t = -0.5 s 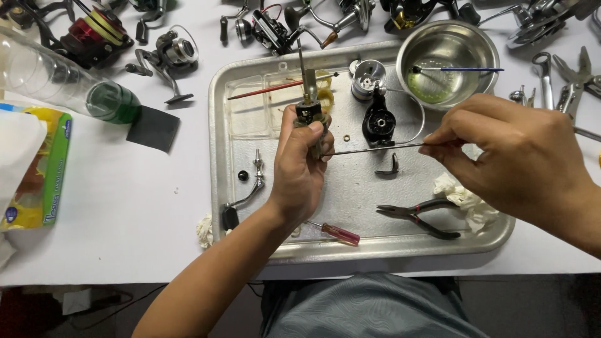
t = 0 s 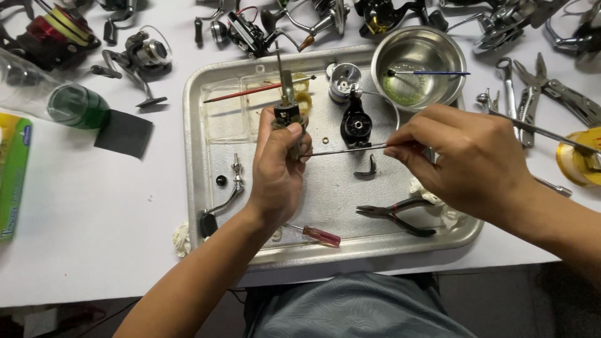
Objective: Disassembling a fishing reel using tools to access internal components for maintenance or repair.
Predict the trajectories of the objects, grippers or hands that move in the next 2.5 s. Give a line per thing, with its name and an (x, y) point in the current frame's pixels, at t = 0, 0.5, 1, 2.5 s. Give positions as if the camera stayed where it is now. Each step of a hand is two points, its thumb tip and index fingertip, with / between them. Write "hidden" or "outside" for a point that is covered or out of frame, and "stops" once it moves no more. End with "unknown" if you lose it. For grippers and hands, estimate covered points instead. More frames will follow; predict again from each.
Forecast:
fishing reel body with shaft: (288, 113) (293, 112) (309, 115) (249, 100)
long thin screwdriver: (366, 148) (364, 149) (365, 151) (324, 144)
left hand: (298, 129)/(296, 115) (302, 128)/(299, 109) (319, 129)/(315, 121) (263, 110)/(267, 108)
right hand: (387, 149)/(395, 144) (385, 150)/(391, 144) (382, 151)/(386, 145) (328, 163)/(329, 159)

